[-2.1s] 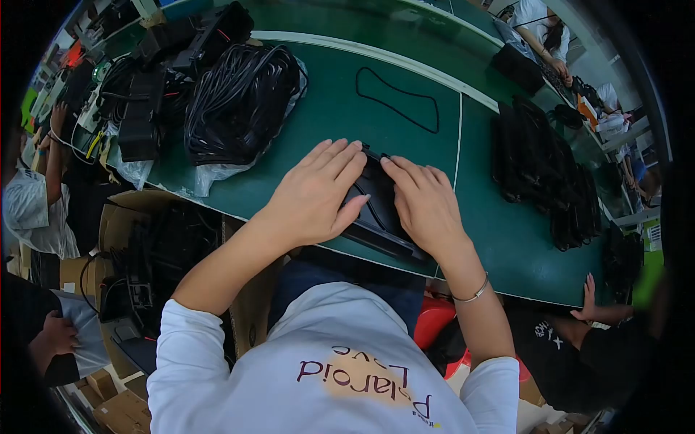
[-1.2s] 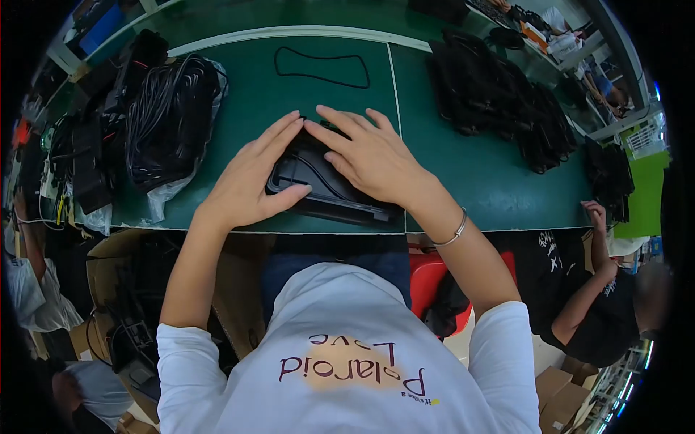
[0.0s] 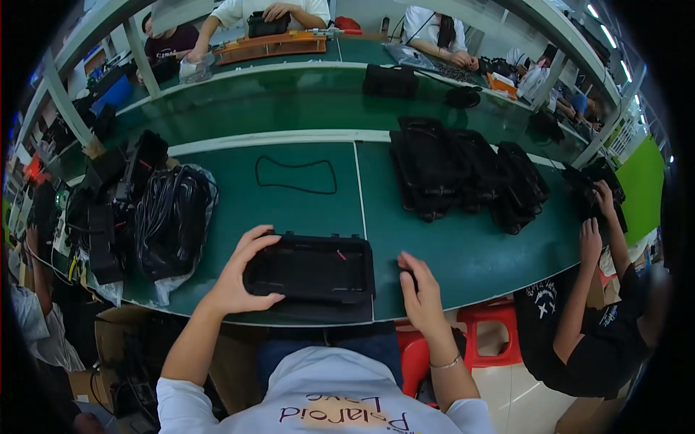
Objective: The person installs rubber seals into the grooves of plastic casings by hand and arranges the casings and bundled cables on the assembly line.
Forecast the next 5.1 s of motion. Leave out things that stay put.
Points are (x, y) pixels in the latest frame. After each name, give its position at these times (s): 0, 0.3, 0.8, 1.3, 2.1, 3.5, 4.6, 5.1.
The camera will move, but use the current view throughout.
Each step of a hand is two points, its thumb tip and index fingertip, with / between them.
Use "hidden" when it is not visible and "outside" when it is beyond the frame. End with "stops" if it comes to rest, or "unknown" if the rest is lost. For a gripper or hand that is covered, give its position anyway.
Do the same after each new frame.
black plastic casing: (309, 273) (298, 153) (342, 72) (306, 82) (306, 82) (306, 82) hidden hidden
black plastic casing: (427, 156) (427, 156) (427, 156) (431, 160) (312, 268) (309, 277) stops
black rubber seal loop: (295, 175) (295, 175) (295, 175) (295, 175) (278, 172) (299, 295) (314, 320) (323, 358)
left hand: (279, 299)/(278, 239) (280, 160)/(260, 123) (356, 70)/(339, 55) (429, 168)/(433, 162) (269, 284)/(263, 252) (219, 292)/(220, 285) (256, 282)/(257, 280) (269, 329)/(267, 321)
right hand: (404, 273)/(403, 254) (396, 285)/(396, 263) (399, 290)/(395, 272) (403, 282)/(398, 273) (283, 168)/(281, 163) (381, 302)/(377, 289) (346, 293)/(344, 294) (362, 351)/(359, 352)

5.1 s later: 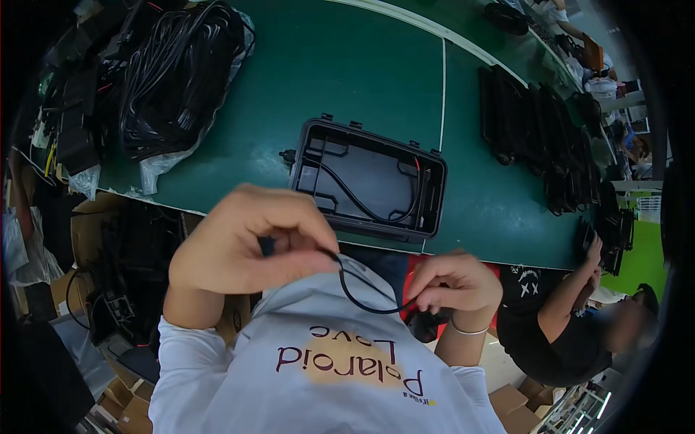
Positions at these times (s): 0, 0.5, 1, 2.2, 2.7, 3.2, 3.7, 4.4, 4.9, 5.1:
black plastic casing: (368, 181) (368, 181) (351, 185) (349, 187) (351, 174) (359, 181) (361, 181) stops
black rubber seal loop: (369, 298) (368, 160) (335, 168) (324, 179) (327, 185) (337, 197) (339, 198) (359, 199) (370, 201) (363, 204)
left hand: (326, 265)/(326, 252) (320, 130)/(316, 126) (307, 133)/(302, 115) (301, 225)/(308, 205) (267, 176)/(296, 158) (266, 172)/(300, 169) (288, 213)/(293, 197) (285, 213)/(311, 208) (282, 208)/(309, 207) (279, 205)/(301, 204)
right hand: (421, 301)/(415, 299) (444, 158)/(442, 160) (338, 133)/(341, 123) (342, 145)/(316, 121) (344, 210)/(328, 183) (326, 220)/(325, 210) (325, 224)/(317, 208) (365, 235)/(349, 216) (393, 232)/(397, 227) (398, 229)/(403, 227)

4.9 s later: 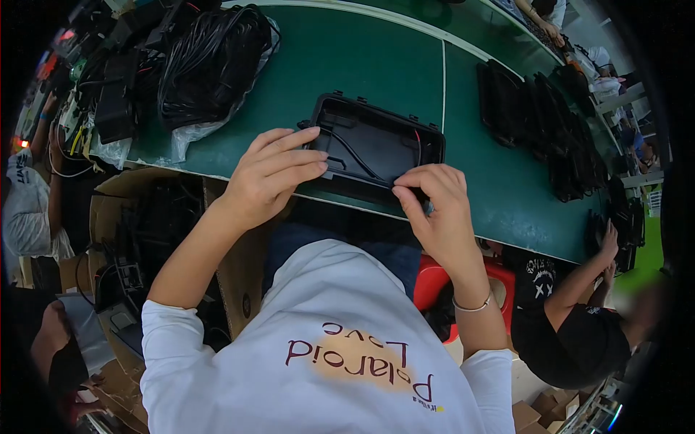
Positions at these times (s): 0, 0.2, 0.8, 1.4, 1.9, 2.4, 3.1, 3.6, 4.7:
left hand: (300, 169)/(323, 165) (297, 167)/(317, 162) (300, 165)/(324, 160) (307, 166)/(318, 155) (307, 175)/(336, 166) (332, 192)/(356, 167) (348, 190)/(371, 174) (356, 199)/(380, 181) (383, 208)/(415, 194)
right hand: (399, 191)/(403, 185) (403, 183)/(407, 180) (400, 187)/(404, 182) (359, 185)/(357, 168) (369, 195)/(358, 174) (423, 203)/(419, 182) (427, 209)/(434, 201) (424, 203)/(426, 193) (443, 213)/(430, 198)

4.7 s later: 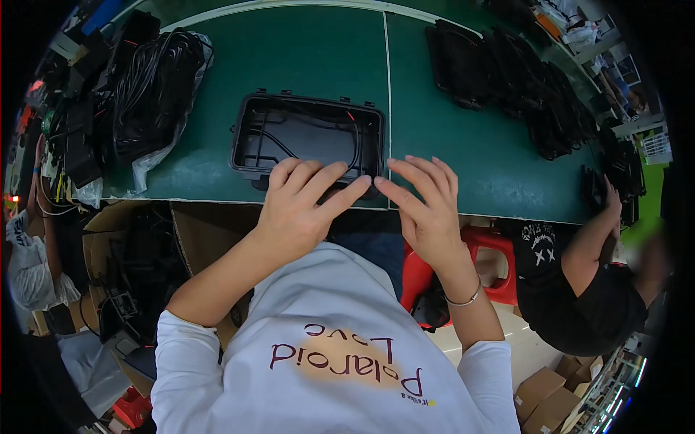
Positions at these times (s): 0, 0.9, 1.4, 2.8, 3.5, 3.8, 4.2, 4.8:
black plastic casing: (309, 142) (308, 141) (304, 143) (304, 144) (290, 141) (289, 143) stops
black rubber seal loop: (309, 137) (308, 134) (303, 136) (303, 137) (289, 135) (287, 137) (289, 138) (292, 141)
left hand: (329, 201)/(359, 180) (344, 206)/(380, 175) (352, 205)/(377, 175) (266, 126)/(267, 100) (248, 119)/(250, 96) (245, 121)/(255, 94) (247, 123)/(258, 97) (258, 119)/(267, 102)
right hand: (399, 194)/(377, 181) (403, 159)/(393, 143) (356, 129)/(351, 119) (321, 107)/(317, 100) (309, 118)/(283, 96) (306, 116)/(278, 96) (316, 124)/(281, 96) (330, 124)/(295, 97)

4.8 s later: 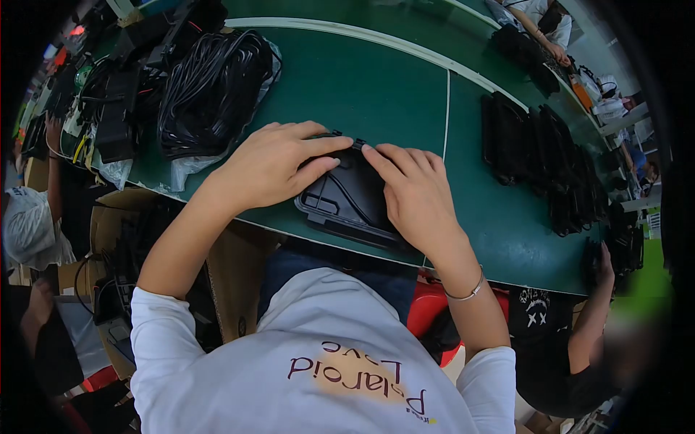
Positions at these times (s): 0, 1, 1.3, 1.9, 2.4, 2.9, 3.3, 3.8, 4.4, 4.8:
black plastic casing: (356, 195) (375, 200) (373, 199) stops
black rubber seal loop: (356, 190) (376, 195) stops
left hand: (331, 161)/(340, 145) (378, 189)/(390, 161) (378, 190)/(396, 164) (387, 196)/(404, 171) (388, 195)/(412, 171) (393, 195)/(419, 172) (395, 195)/(422, 177) (363, 167)/(397, 157) (364, 177)/(405, 169) (364, 171)/(407, 166)
right hand: (392, 181)/(369, 148) (424, 195)/(414, 167) (427, 194)/(413, 167) (427, 197)/(425, 171) (434, 199)/(428, 174) (441, 200)/(442, 177) (428, 175)/(422, 179) (416, 172)/(414, 176) (412, 168)/(404, 168) (429, 172)/(420, 178)

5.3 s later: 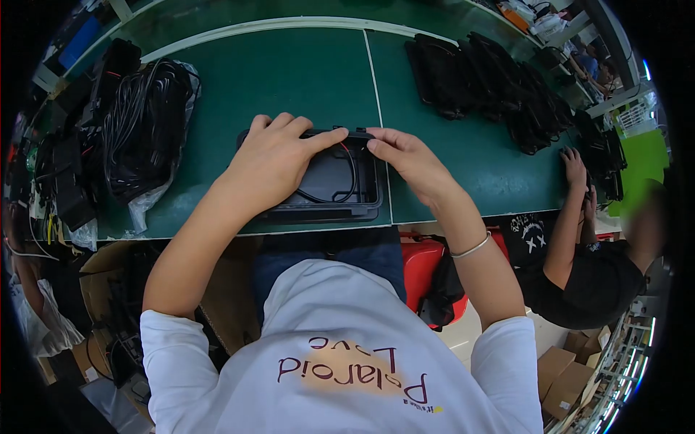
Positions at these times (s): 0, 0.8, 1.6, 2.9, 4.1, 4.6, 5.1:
black plastic casing: (313, 176) (294, 185) (258, 168) outside outside stops
black plastic casing: (439, 75) (439, 75) (439, 75) (439, 75) (366, 90) (309, 150) (312, 160)
left hand: (305, 150)/(338, 133) (293, 137)/(302, 83) (273, 226)/(241, 122) (306, 138)/(311, 106) (292, 108)/(292, 75) (303, 207)/(302, 179) (281, 211)/(278, 181)
right hand: (366, 139)/(359, 136) (365, 135)/(362, 140) (248, 142)/(282, 144) outside/(446, 1) (360, 131)/(339, 108) (342, 136)/(333, 119) (394, 19)/(394, 2)

